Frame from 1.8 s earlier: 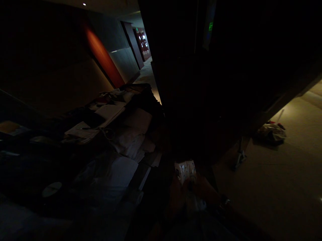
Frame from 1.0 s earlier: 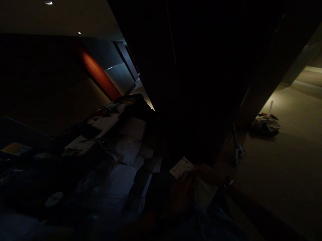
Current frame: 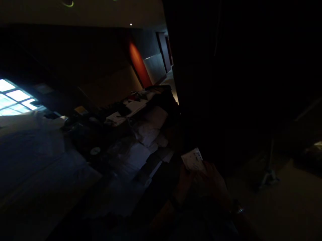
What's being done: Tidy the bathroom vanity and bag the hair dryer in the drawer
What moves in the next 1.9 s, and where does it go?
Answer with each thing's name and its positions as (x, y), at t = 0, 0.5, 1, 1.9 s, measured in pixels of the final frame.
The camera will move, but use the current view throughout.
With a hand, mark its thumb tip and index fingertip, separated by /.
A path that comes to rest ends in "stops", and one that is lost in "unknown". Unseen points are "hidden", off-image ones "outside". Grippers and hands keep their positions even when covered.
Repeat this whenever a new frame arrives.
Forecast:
white tissue pack: (196, 169) (176, 164) (156, 158) (156, 160)
left hand: (194, 171)/(188, 163) (167, 166)/(168, 162) (154, 159)/(155, 156) (155, 156)/(155, 154)
right hand: (201, 171)/(202, 163) (182, 153)/(182, 156) (155, 158)/(158, 156) (157, 157)/(161, 153)

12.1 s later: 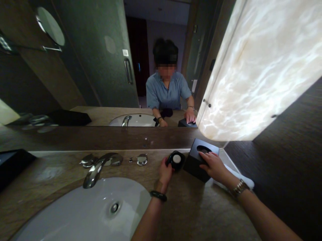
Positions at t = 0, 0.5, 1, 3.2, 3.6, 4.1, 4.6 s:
white tissue sheet: hidden hidden (203, 149) outside outside (212, 207) (196, 148)
right hand: (202, 166)/(197, 154) (204, 152)/(199, 153) (211, 144)/(210, 146) outside outside (227, 199)/(232, 204) (199, 154)/(197, 155)

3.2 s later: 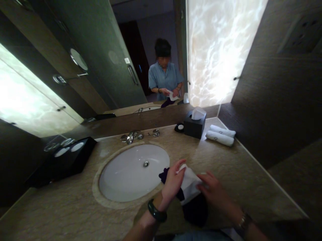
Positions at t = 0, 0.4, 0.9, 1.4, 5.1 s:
white tissue sheet: (190, 184) (192, 177) (194, 141) (190, 117) hidden
right hand: (200, 187)/(199, 181) (192, 171)/(187, 176) (198, 131)/(201, 133) (192, 121)/(191, 122) unknown

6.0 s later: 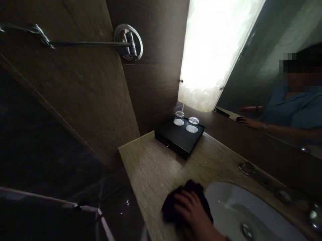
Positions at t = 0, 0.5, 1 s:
purple cleaning cloth: (185, 204) (193, 167) (193, 156)
right hand: (183, 216)/(174, 204) (196, 159)/(200, 153) (201, 147)/(202, 141)

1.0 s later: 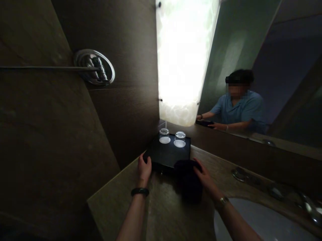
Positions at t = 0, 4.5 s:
black amenity tray with glasses: (169, 153) (186, 169)

